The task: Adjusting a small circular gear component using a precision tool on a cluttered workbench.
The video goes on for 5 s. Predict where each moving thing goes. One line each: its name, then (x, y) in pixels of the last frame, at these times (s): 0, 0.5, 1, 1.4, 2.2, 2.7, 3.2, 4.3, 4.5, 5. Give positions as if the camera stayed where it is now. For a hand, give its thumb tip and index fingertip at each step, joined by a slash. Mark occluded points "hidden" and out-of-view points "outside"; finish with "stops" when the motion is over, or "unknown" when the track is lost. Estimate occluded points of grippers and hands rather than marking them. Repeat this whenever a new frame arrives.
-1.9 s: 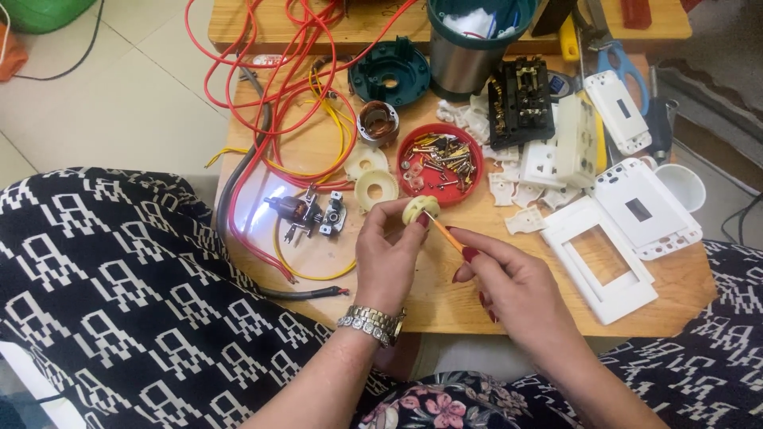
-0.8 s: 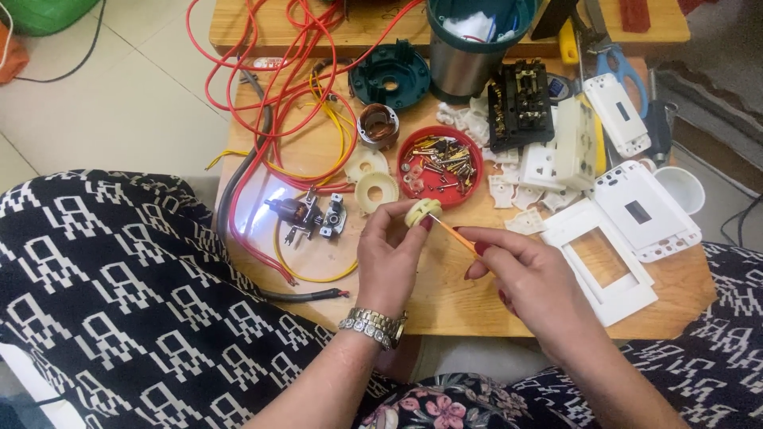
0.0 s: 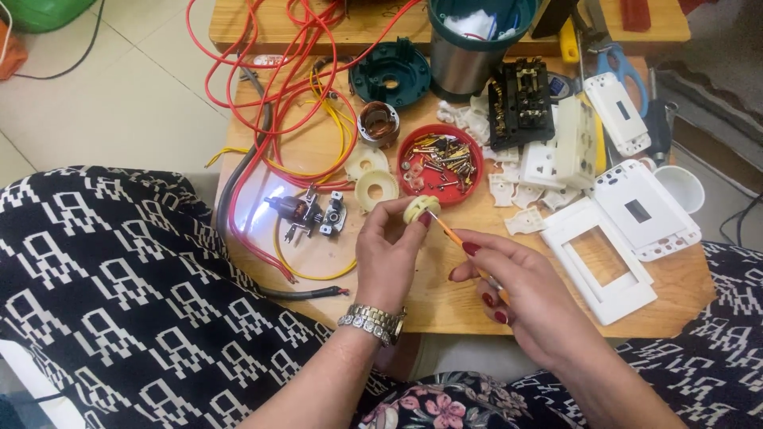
right hand: (476, 257)/(454, 238) (476, 255)/(459, 230) (471, 255)/(453, 238) (479, 259)/(456, 240) (470, 258)/(459, 252) (469, 264)/(456, 251) (470, 250)/(441, 249) (469, 246)/(442, 245) (472, 243)/(439, 243) (460, 258)/(447, 245)

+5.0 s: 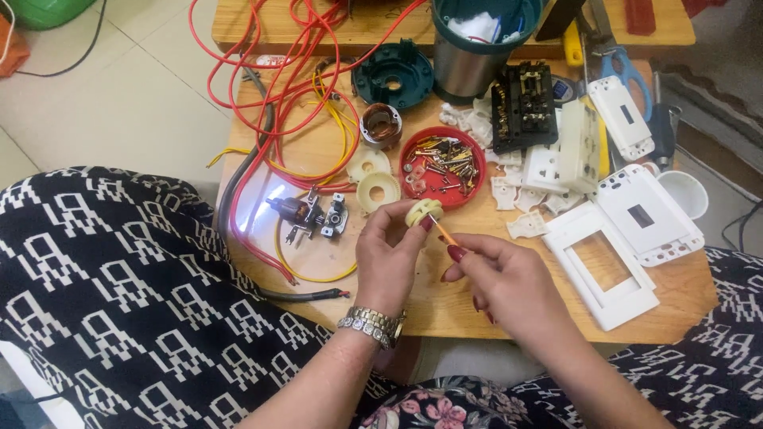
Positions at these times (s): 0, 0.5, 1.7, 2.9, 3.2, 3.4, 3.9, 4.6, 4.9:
cream round plastic component: (423, 212) (422, 214) (456, 216) (454, 222) (456, 220) (459, 216) (459, 212) (454, 217) (448, 217)
orange screwdriver: (451, 241) (447, 241) (504, 223) (508, 223) (511, 221) (511, 215) (509, 210) (498, 213) (495, 212)
left hand: (426, 226)/(419, 208) (424, 228)/(419, 210) (451, 225)/(443, 191) (462, 236)/(455, 211) (462, 232)/(453, 207) (464, 230)/(453, 205) (452, 226)/(445, 200) (448, 222)/(438, 207) (440, 214)/(433, 202)
right hand: (462, 258)/(448, 246) (467, 254)/(445, 248) (465, 233)/(471, 209) (459, 237)/(471, 212) (462, 234)/(475, 210) (467, 232)/(478, 205) (469, 230)/(477, 195) (473, 227)/(476, 220) (469, 219)/(475, 212)

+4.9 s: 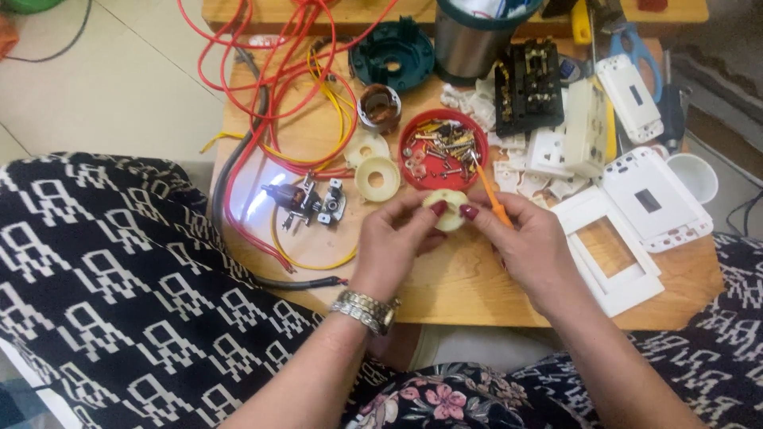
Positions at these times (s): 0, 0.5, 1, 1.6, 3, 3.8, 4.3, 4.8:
cream round plastic component: (447, 209) (376, 155) (389, 166) (403, 174) (459, 211) (467, 214) stops
orange screwdriver: (495, 204) (484, 215) (503, 221) (503, 221) hidden hidden hidden hidden
tiny dark screw: hidden (411, 217) (410, 219) hidden (469, 204) hidden hidden hidden
left hand: (439, 205)/(431, 194) (366, 151)/(360, 152) (380, 166)/(369, 161) (396, 174)/(383, 170) (461, 218)/(450, 203) (462, 214)/(453, 203) stops
right hand: (469, 211)/(475, 203) (485, 223)/(478, 200) (423, 226)/(416, 217) (421, 223)/(416, 218) (480, 204)/(478, 200) (484, 199)/(483, 193) (474, 209)/(482, 196) (472, 210)/(480, 199)

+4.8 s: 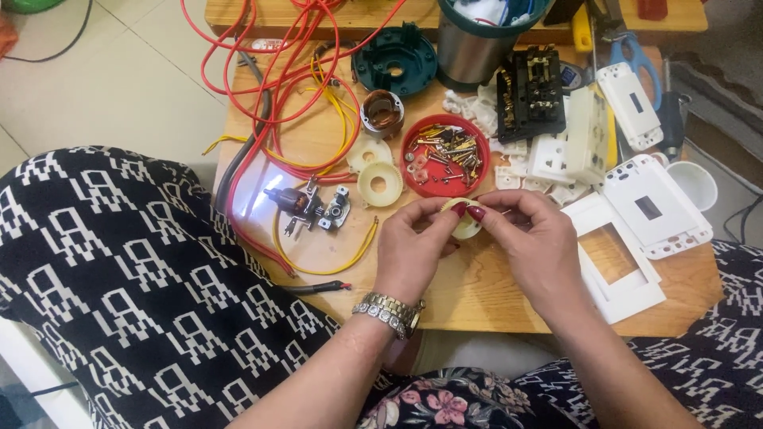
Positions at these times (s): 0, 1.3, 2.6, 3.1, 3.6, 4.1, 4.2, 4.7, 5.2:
cream round plastic component: (463, 218) (464, 216) (430, 209) (424, 211) stops
left hand: (456, 215)/(449, 207) (457, 219)/(450, 209) (424, 208)/(416, 202) (421, 211)/(411, 203) (423, 211)/(412, 204) stops
right hand: (471, 212)/(479, 201) (470, 211)/(478, 201) (486, 235)/(488, 225) (493, 243)/(483, 227) (484, 244)/(474, 227) (484, 243)/(474, 226) (484, 244)/(474, 227) (482, 245)/(476, 229) (486, 250)/(480, 227)

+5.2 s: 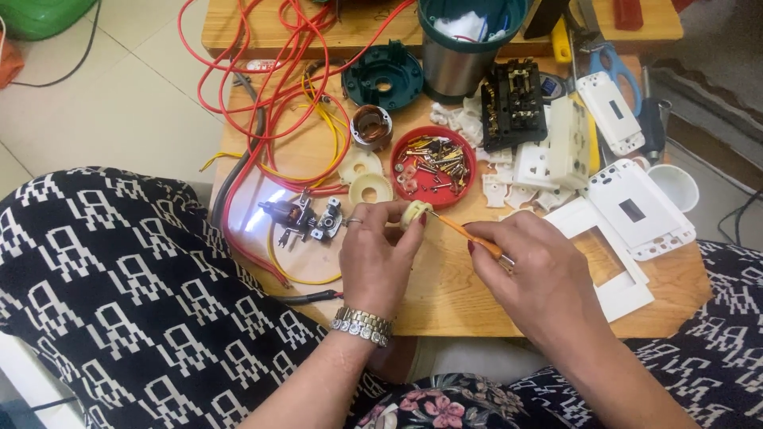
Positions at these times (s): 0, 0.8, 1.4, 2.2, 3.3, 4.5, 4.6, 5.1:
orange screwdriver: (475, 238) (465, 243) (461, 247) (455, 251) (463, 264) (445, 236) (444, 234) (445, 241)
right hand: (481, 253)/(475, 231) (486, 249)/(469, 239) (461, 266)/(461, 247) (464, 255)/(440, 257) (465, 245)/(431, 247) (454, 243)/(442, 237) (455, 243)/(443, 236) (462, 248)/(446, 245)

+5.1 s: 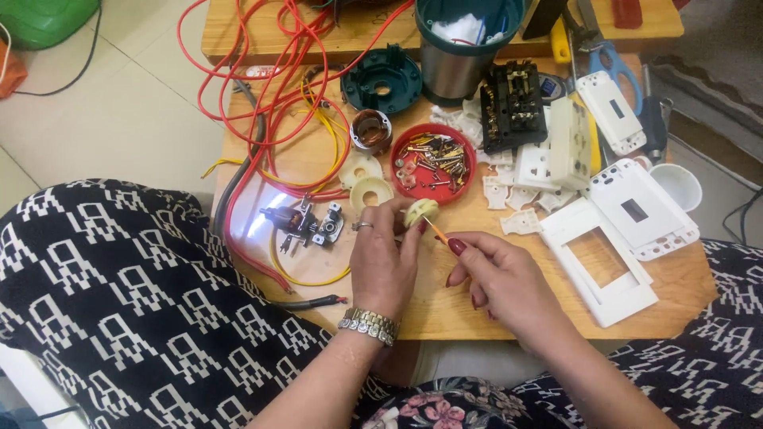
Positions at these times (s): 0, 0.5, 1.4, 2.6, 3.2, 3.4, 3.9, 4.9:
cream round plastic component: (421, 212) (421, 213) (426, 214) (423, 214) (431, 209) (460, 220) (466, 213) (469, 209)
orange screwdriver: (446, 241) (450, 244) (467, 267) (456, 262) (493, 223) (498, 213) (501, 213) (522, 210)
left hand: (420, 227)/(409, 203) (423, 230)/(416, 204) (420, 228)/(417, 206) (420, 230)/(416, 206) (426, 212)/(417, 201) (444, 213)/(444, 209) (445, 205)/(451, 199) (477, 229)/(465, 185)
right hand: (463, 248)/(447, 245) (461, 259)/(449, 241) (467, 248)/(434, 248) (456, 258)/(432, 256) (468, 227)/(466, 228) (476, 218)/(473, 217) (472, 225)/(482, 206) (488, 212)/(487, 205)

